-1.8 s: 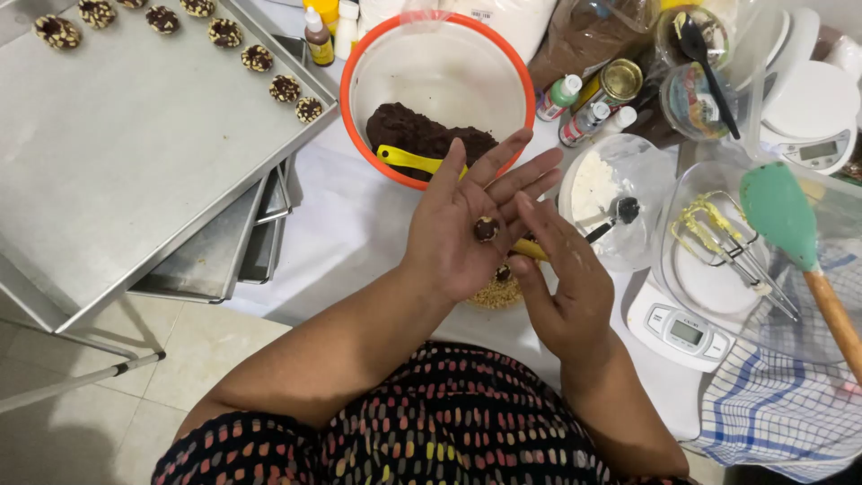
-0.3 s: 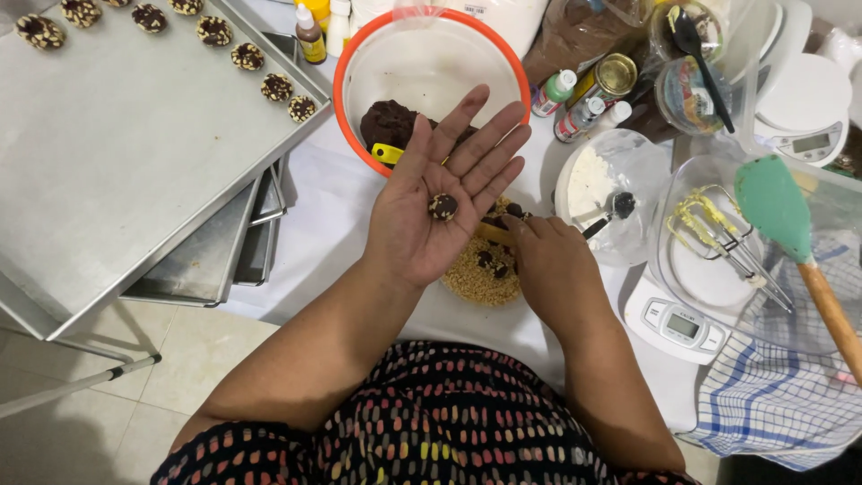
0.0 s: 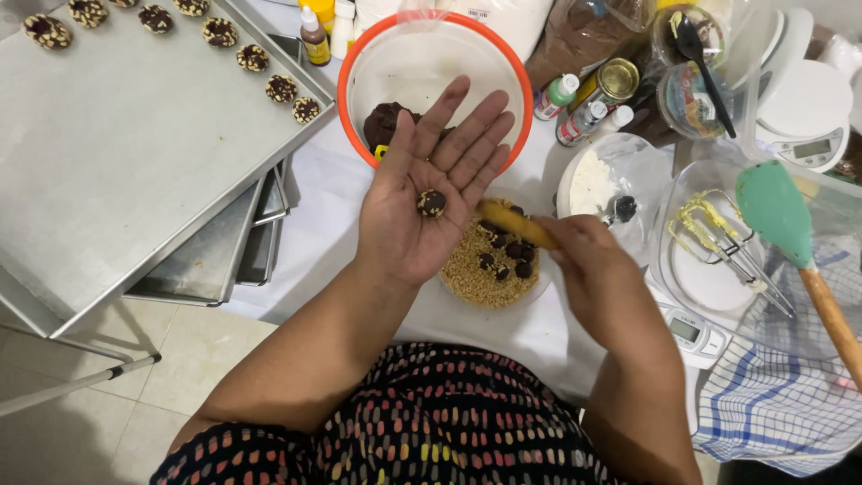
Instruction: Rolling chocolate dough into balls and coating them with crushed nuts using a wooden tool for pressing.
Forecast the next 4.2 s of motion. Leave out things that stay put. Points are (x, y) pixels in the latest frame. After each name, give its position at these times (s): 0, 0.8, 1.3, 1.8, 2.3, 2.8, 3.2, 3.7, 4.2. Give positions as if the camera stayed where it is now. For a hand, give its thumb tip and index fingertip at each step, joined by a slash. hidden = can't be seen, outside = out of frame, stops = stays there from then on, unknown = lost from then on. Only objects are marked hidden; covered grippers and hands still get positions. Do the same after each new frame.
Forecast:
nut-coated chocolate dough ball: (431, 203) (467, 217) (491, 237) (498, 247) (498, 246) (499, 248) (502, 248) stops
long wooden stick: (528, 229) (653, 257) (707, 300) (690, 314) (686, 324) (685, 337) (684, 320) (695, 300) (689, 307)
left hand: (403, 116)/(465, 86) (457, 124)/(523, 104) (490, 138)/(562, 113) (506, 144)/(585, 122) (502, 141)/(587, 125) (507, 142)/(596, 129) (516, 147)/(603, 138) (527, 146)/(610, 141) (524, 149)/(610, 140)
right hand: (552, 254)/(535, 220) (661, 260)/(666, 246) (694, 299)/(683, 270) (667, 314)/(648, 280) (642, 327)/(623, 281) (621, 336)/(610, 284) (602, 314)/(605, 255) (651, 314)/(673, 269) (643, 315)/(655, 270)

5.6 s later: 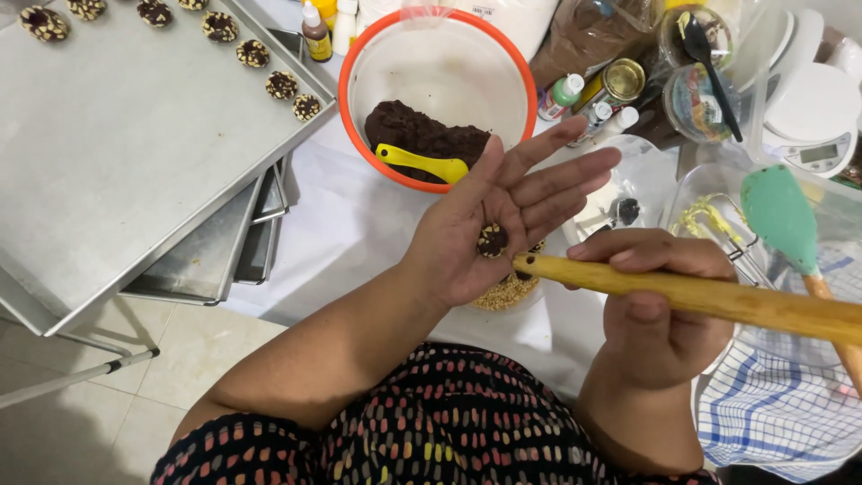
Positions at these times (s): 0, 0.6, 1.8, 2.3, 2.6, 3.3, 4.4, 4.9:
nut-coated chocolate dough ball: (492, 241) (497, 249) (504, 249) (505, 251) (506, 248) (503, 246) (494, 240) (484, 217)
long wooden stick: (694, 296) (688, 311) (691, 306) (687, 297) (692, 299) (705, 278) (706, 280) (576, 231)
left hand: (496, 138)/(579, 128) (508, 145)/(599, 139) (511, 144)/(599, 143) (513, 150)/(602, 144) (511, 145)/(602, 143) (496, 138)/(594, 134) (484, 138)/(579, 120) (430, 109)/(543, 81)
right hand: (647, 292)/(635, 259) (593, 290)/(594, 265) (608, 288)/(608, 260) (589, 277)/(589, 255) (616, 283)/(614, 258) (697, 278)/(685, 269) (752, 299)/(713, 254) (512, 244)/(529, 218)

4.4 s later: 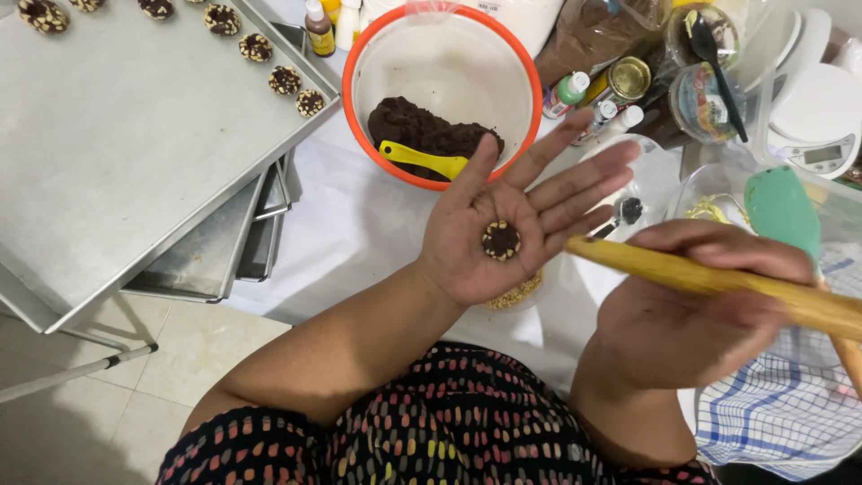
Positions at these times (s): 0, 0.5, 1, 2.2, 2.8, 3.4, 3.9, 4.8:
nut-coated chocolate dough ball: (500, 240) (490, 216) (497, 219) (518, 197) (512, 177) (501, 154) (511, 160) (534, 198)
long wooden stick: (717, 283) (582, 232) (546, 235) (579, 169) (576, 185) (553, 204) (566, 205) (605, 196)
left hand: (492, 136)/(587, 119) (437, 107)/(552, 80) (448, 111)/(551, 82) (505, 185)/(518, 174) (498, 175)/(510, 156) (483, 155)/(490, 129) (497, 162)/(505, 134) (518, 185)/(533, 161)
right hand: (764, 304)/(723, 257) (518, 244)/(535, 217) (500, 240)/(521, 198) (525, 198)/(540, 180) (539, 205)/(544, 163) (516, 212)/(526, 163) (521, 214)/(535, 162) (550, 219)/(549, 162)

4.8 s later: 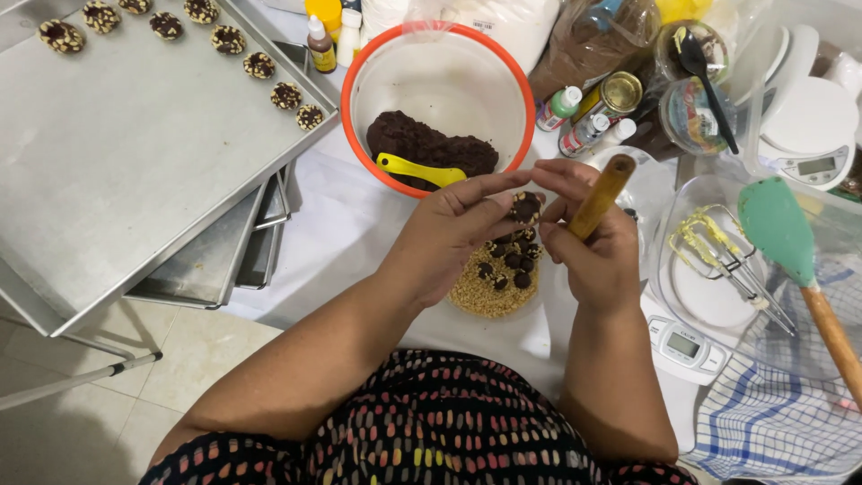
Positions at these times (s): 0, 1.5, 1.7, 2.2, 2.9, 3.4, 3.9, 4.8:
nut-coated chocolate dough ball: (525, 207) (194, 54) (194, 53) (190, 53) (191, 53) (193, 53) stops
long wooden stick: (595, 206) (571, 214) (572, 212) (574, 209) (575, 205) (635, 198) (668, 202) (662, 201)
left hand: (510, 196)/(524, 172) (183, 51)/(190, 46) (184, 44)/(191, 43) (130, 39)/(159, 34) (181, 66)/(168, 46) (255, 55)/(236, 28) (477, 280)/(488, 266) (470, 276)/(483, 271)
right hand: (542, 228)/(540, 173) (542, 232)/(536, 182) (544, 234)/(535, 184) (543, 232)/(535, 183) (543, 233)/(537, 182) (586, 192)/(575, 176) (602, 187)/(589, 185) (597, 189)/(584, 186)

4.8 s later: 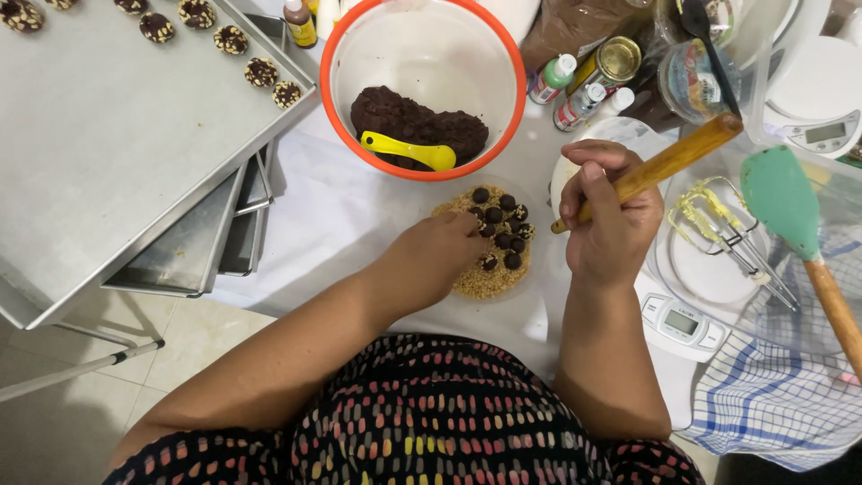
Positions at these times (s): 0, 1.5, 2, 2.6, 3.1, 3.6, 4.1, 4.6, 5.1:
long wooden stick: (649, 172) (523, 203) (503, 214) (524, 224) stops
nut-coated chocolate dough ball: hidden hidden (487, 248) (492, 228) (486, 250) hidden hidden hidden hidden
left hand: (462, 259)/(475, 253) (469, 273)/(485, 255) (491, 239)/(499, 222) (482, 223)/(495, 208) (467, 190)/(510, 203) (436, 146)/(520, 138) (412, 133)/(495, 119) (444, 148)/(520, 140) (413, 135)/(495, 113)
right hand: (590, 165)/(576, 161) (526, 221)/(527, 192) (500, 225)/(496, 202) (510, 234)/(512, 202) (479, 268)/(483, 223) (463, 267)/(466, 206) (446, 307)/(435, 248) (447, 281)/(448, 212) (465, 289)/(459, 229)

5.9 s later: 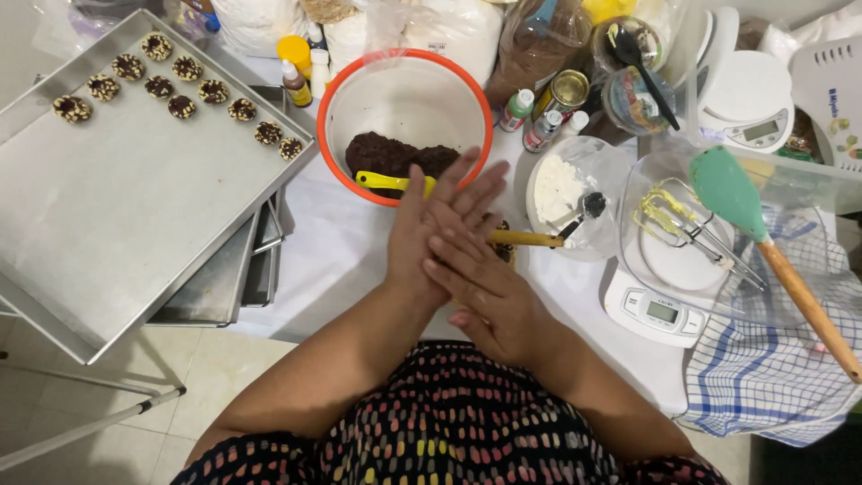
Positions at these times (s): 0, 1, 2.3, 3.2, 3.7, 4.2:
nut-coated chocolate dough ball: hidden hidden (474, 236) (507, 220) (497, 221) (480, 222)
left hand: (408, 169)/(475, 147) (394, 170)/(460, 144) (429, 177)/(480, 162) (453, 190)/(473, 210) (492, 222)/(493, 210) (484, 219)/(487, 201)
right hand: (444, 316)/(422, 263) (446, 313)/(427, 258) (483, 236)/(480, 205) (501, 235)/(506, 201) (493, 230)/(503, 194) (495, 236)/(507, 194)

